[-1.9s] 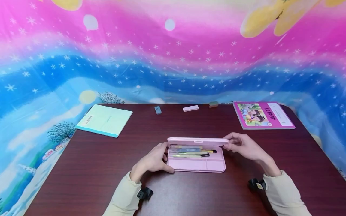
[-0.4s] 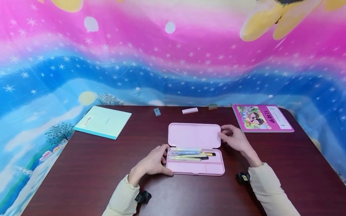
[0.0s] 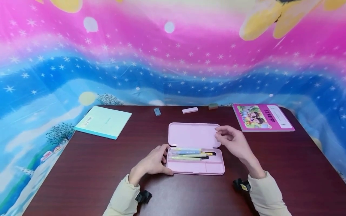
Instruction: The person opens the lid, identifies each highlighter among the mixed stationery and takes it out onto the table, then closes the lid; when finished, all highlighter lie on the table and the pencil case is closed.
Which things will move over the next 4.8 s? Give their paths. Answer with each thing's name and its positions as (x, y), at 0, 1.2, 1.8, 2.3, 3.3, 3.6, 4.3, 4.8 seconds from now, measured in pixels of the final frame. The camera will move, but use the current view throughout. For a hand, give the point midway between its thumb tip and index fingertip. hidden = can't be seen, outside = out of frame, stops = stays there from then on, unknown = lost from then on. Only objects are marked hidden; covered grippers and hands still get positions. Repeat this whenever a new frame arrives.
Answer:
yellow highlighter: (188, 155) (191, 155) (194, 152) (200, 148) (236, 139) (238, 140) (240, 143) (240, 144)
right hand: (212, 133) (202, 156) (202, 150) (210, 141) (247, 136) (250, 137) (251, 140) (250, 144)

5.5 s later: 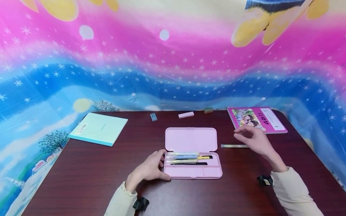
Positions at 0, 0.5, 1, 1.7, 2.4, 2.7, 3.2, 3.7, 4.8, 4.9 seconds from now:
blue highlighter: (183, 157) (183, 157) (183, 157) (183, 158) (184, 159) (184, 158) (185, 158) (189, 155) (233, 147) (235, 148)
right hand: (231, 133) (209, 138) (194, 148) (194, 158) (192, 159) (192, 157) (194, 155) (198, 148) (243, 141) (246, 142)

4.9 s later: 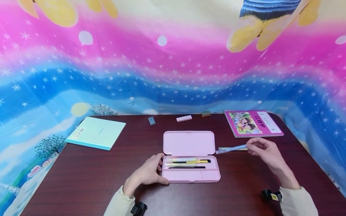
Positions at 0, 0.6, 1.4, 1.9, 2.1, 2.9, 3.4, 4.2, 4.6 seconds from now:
right hand: (243, 144) (247, 148) (244, 149) (218, 141) (203, 143) (191, 156) (192, 159) (193, 163) (193, 156)

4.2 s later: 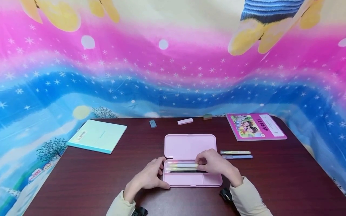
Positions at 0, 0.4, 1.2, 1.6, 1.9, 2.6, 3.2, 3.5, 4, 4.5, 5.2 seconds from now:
pale mint highlighter: (184, 165) (185, 161) (195, 153) (208, 145) (221, 144) (238, 155) (239, 159) stops
right hand: (194, 166) (195, 159) (204, 147) (219, 140) (234, 140) (250, 149) (251, 155) (251, 161) (249, 161) (237, 149) (202, 151)

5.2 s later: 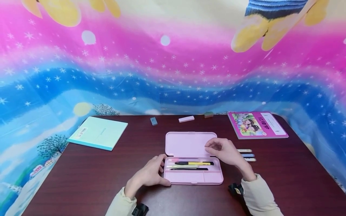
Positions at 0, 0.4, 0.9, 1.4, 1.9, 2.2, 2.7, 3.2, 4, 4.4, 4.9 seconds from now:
pale yellow-green pen: (183, 167) (183, 167) (183, 167) (183, 167) (183, 167) (183, 167) (183, 167) (184, 163) (200, 150) (211, 150) (230, 157)
right hand: (203, 149) (195, 155) (193, 164) (194, 167) (194, 166) (193, 166) (191, 168) (191, 164) (210, 145) (222, 144) (242, 152)

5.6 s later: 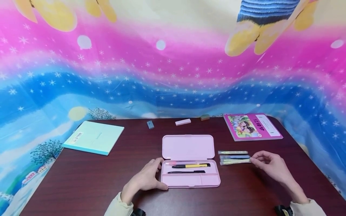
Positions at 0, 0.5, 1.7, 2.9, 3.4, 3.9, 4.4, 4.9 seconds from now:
right hand: (248, 158) (248, 165) (241, 148) (196, 161) (196, 171) (198, 173) (198, 172) (198, 168)

